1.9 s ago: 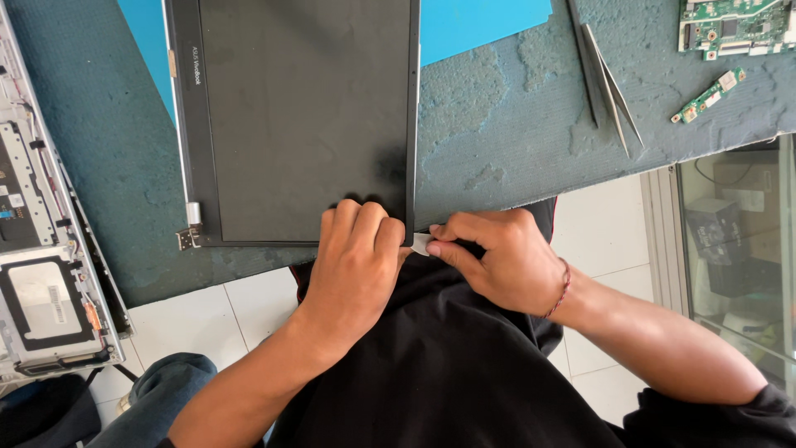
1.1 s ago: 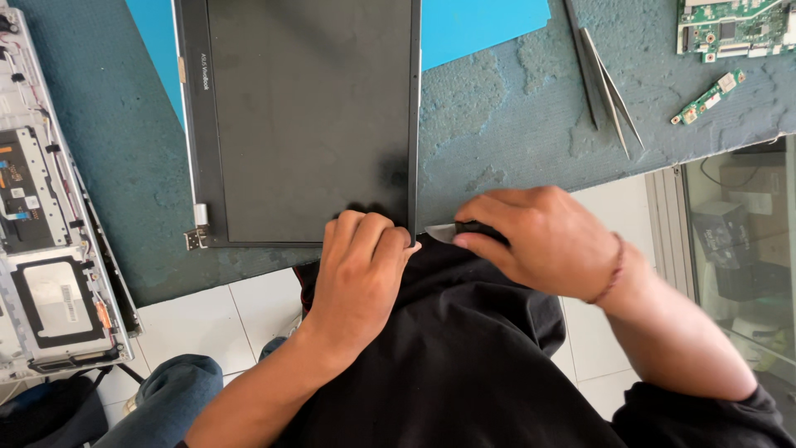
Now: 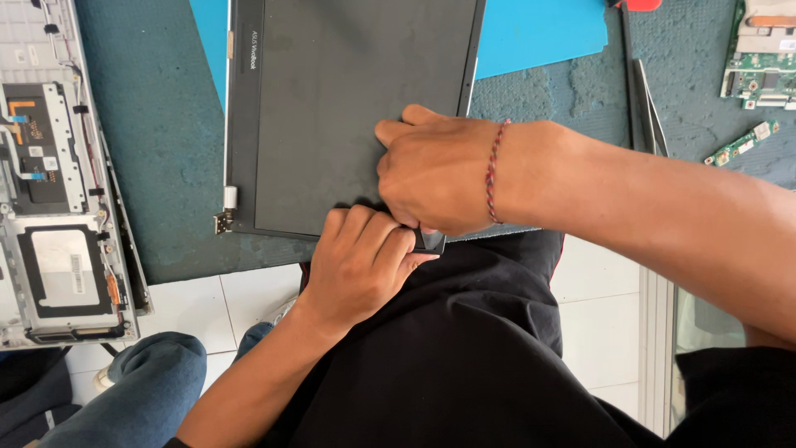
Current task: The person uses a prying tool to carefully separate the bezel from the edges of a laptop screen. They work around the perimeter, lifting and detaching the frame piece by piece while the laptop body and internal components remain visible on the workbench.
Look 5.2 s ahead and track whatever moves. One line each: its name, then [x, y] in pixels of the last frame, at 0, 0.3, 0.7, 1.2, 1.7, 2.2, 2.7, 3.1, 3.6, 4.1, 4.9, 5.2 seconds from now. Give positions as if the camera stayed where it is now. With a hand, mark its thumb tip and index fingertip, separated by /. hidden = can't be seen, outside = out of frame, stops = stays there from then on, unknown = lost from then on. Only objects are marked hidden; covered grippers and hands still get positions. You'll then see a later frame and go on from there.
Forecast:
black-handled prying knife: hidden hidden hidden [410, 167] [450, 219] [468, 198] [452, 121] [416, 137] [430, 167] [460, 268] [470, 180] [521, 120]
left hand: [441, 248]/[396, 251] [435, 245]/[393, 249] [436, 248]/[396, 249] [388, 228]/[386, 250] [380, 230]/[386, 248] [404, 228]/[395, 243] [427, 248]/[399, 248] [426, 251]/[394, 248] [403, 230]/[389, 246] [383, 233]/[389, 250] [412, 245]/[395, 247] [435, 250]/[401, 248]
right hand: [424, 208]/[461, 217] [409, 208]/[426, 218] [410, 227]/[438, 219] [388, 216]/[419, 232] [429, 239]/[432, 245] [419, 228]/[437, 247] [419, 220]/[433, 198] [417, 230]/[435, 218] [410, 233]/[424, 232] [427, 259]/[439, 266] [432, 217]/[442, 243] [496, 142]/[504, 108]

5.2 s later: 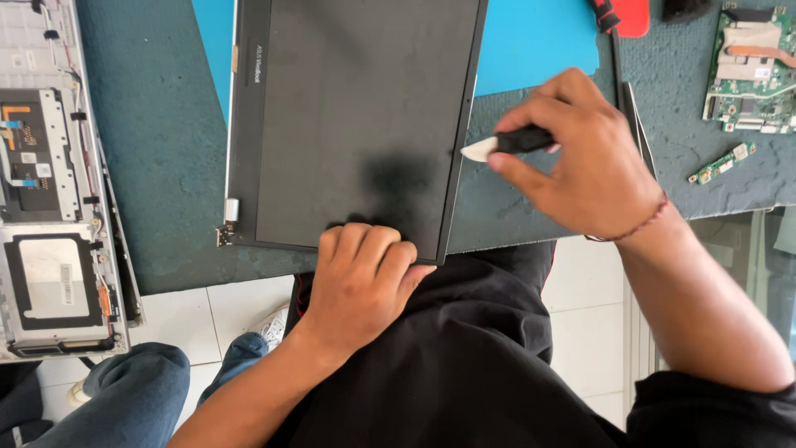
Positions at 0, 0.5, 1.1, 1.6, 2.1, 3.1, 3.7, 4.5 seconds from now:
laptop screen with black bezel: [354, 112] [355, 109] [353, 121] [362, 117] [384, 98] [343, 110] [340, 96] [326, 111]
black-handled prying knife: [517, 141] [551, 135] [620, 131] stops
left hand: [434, 265]/[400, 263] [458, 251]/[426, 266] [431, 240]/[426, 268] [456, 275]/[433, 277] [444, 269]/[429, 291] [302, 277]/[315, 290] [290, 271]/[285, 277] [430, 195]/[419, 195]
right hand: [493, 161]/[502, 129] [511, 136]/[535, 121] [468, 188]/[485, 170] [467, 216]/[442, 200] [449, 184]/[454, 205] [492, 71]/[510, 72] [503, 151]/[528, 118] [454, 174]/[470, 166]

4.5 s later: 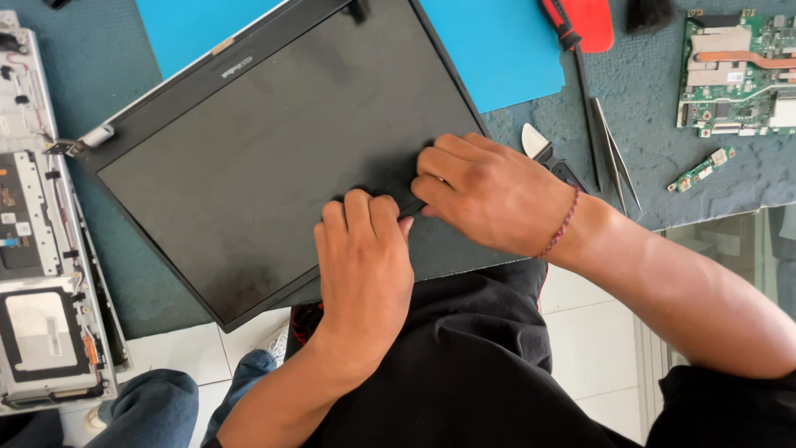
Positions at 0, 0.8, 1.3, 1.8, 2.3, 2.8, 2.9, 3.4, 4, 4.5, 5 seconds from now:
laptop screen with black bezel: [289, 149] [288, 152] [287, 153] [290, 155] [285, 152] [288, 154] [288, 155] [290, 161] [295, 157] [294, 169] [274, 198]
left hand: [402, 221]/[389, 224] [395, 202]/[388, 229] [402, 215]/[390, 228] [393, 201]/[392, 240] [403, 216]/[392, 221] [403, 225]/[395, 225] [405, 227]/[394, 228] [407, 219]/[399, 216] [410, 214]/[405, 215] [396, 226]/[403, 221] [360, 242]/[376, 247]
right hand: [423, 200]/[437, 193] [411, 194]/[423, 199] [418, 203]/[424, 201] [427, 191]/[435, 211] [433, 198]/[437, 199] [442, 194]/[439, 188] [444, 191]/[439, 187] [461, 173]/[445, 189] [478, 189]/[487, 125] [474, 184]/[485, 160] [469, 187]/[508, 156]

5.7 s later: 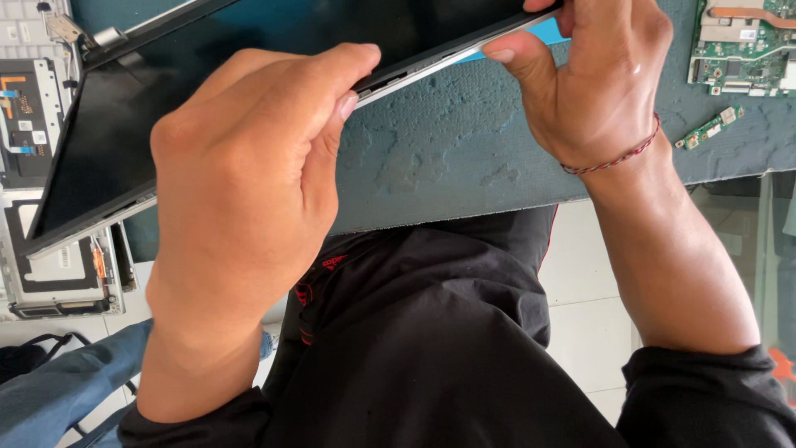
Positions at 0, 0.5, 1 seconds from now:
laptop screen with black bezel: [286, 47] [273, 38] [267, 35]
left hand: [324, 81]/[367, 60] [300, 69]/[328, 41] [254, 75]/[313, 44]
right hand: [502, 54]/[539, 9] [504, 46]/[557, 7] [504, 40]/outside

